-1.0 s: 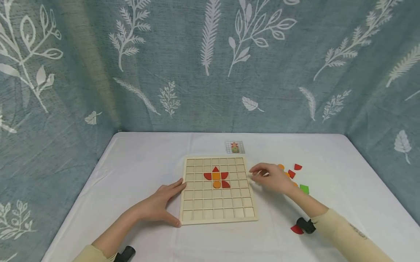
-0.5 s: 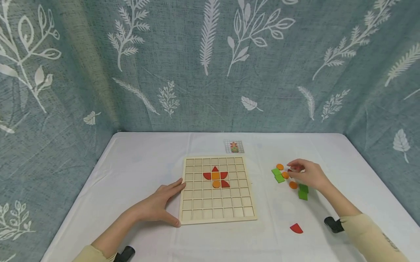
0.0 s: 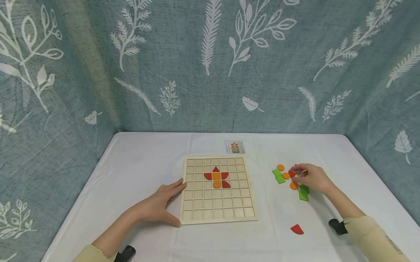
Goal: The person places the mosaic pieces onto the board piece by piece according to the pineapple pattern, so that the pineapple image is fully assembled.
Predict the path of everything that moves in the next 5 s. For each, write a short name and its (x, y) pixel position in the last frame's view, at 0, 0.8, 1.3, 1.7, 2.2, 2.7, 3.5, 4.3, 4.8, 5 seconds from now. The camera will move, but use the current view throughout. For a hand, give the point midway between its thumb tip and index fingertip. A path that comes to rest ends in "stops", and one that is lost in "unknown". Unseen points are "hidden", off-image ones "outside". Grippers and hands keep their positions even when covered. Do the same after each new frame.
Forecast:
red quarter-circle mosaic piece: (292, 174) (292, 173) (291, 172) (274, 167) (251, 165) (229, 168) (210, 178) (208, 184) stops
right hand: (281, 174) (279, 172) (278, 172) (263, 167) (241, 165) (220, 167) (201, 178) (200, 182) stops

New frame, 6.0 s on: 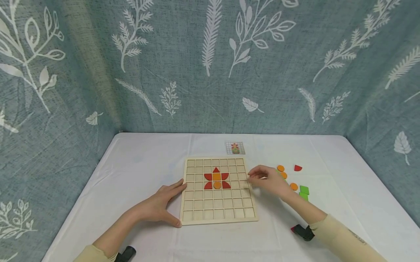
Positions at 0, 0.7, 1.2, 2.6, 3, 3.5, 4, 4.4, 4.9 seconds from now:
orange round mosaic piece: (284, 175) (283, 175) (284, 175) (243, 182) (229, 187) (227, 192) stops
right hand: (239, 176) (273, 170) (275, 174) (235, 182) (221, 187) (220, 191) (220, 191) (233, 181) (265, 170)

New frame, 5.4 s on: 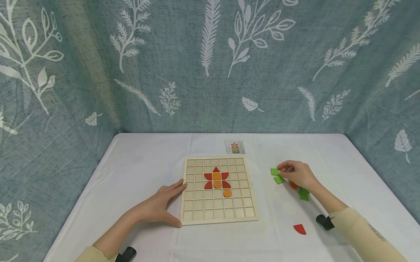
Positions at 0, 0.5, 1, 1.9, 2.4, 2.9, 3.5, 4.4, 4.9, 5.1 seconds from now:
green square mosaic piece: (274, 172) (274, 171) (272, 170) (247, 172) (227, 181) (219, 193) stops
right hand: (268, 170) (265, 169) (265, 169) (242, 172) (221, 181) (213, 192) (214, 189) (268, 169) stops

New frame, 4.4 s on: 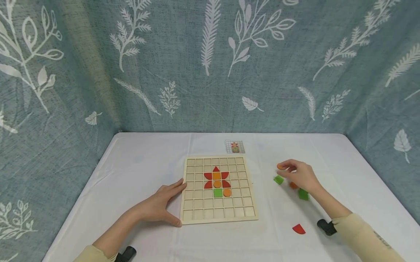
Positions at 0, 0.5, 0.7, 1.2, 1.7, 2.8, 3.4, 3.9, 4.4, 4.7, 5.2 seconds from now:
orange round mosaic piece: (280, 166) (280, 166) (280, 167) (271, 166) (247, 171) (210, 192) stops
right hand: (268, 168) (270, 166) (270, 166) (262, 166) (239, 171) (202, 191) (206, 188) (224, 181) (244, 175) (263, 175) (269, 177)

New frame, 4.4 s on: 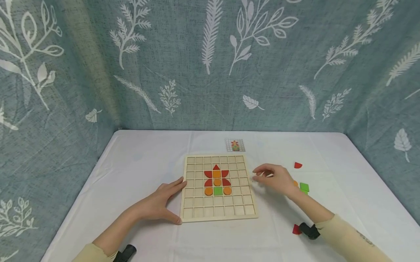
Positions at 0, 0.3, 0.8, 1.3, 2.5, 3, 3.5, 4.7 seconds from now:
green square mosaic piece: (279, 178) (279, 178) (278, 178) (277, 178) (247, 183) (231, 198) stops
right hand: (244, 174) (263, 174) (270, 176) (270, 178) (241, 183) (225, 197) (222, 199) (271, 180)

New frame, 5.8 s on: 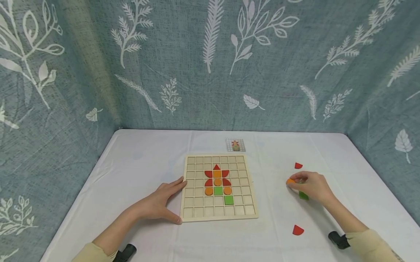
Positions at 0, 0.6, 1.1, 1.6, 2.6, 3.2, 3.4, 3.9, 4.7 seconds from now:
orange round mosaic piece: (290, 182) (263, 178) (241, 181) (223, 190) (219, 200) stops
right hand: (278, 181) (253, 177) (232, 181) (215, 190) (210, 199) (221, 190) (237, 184) (278, 184) (284, 190)

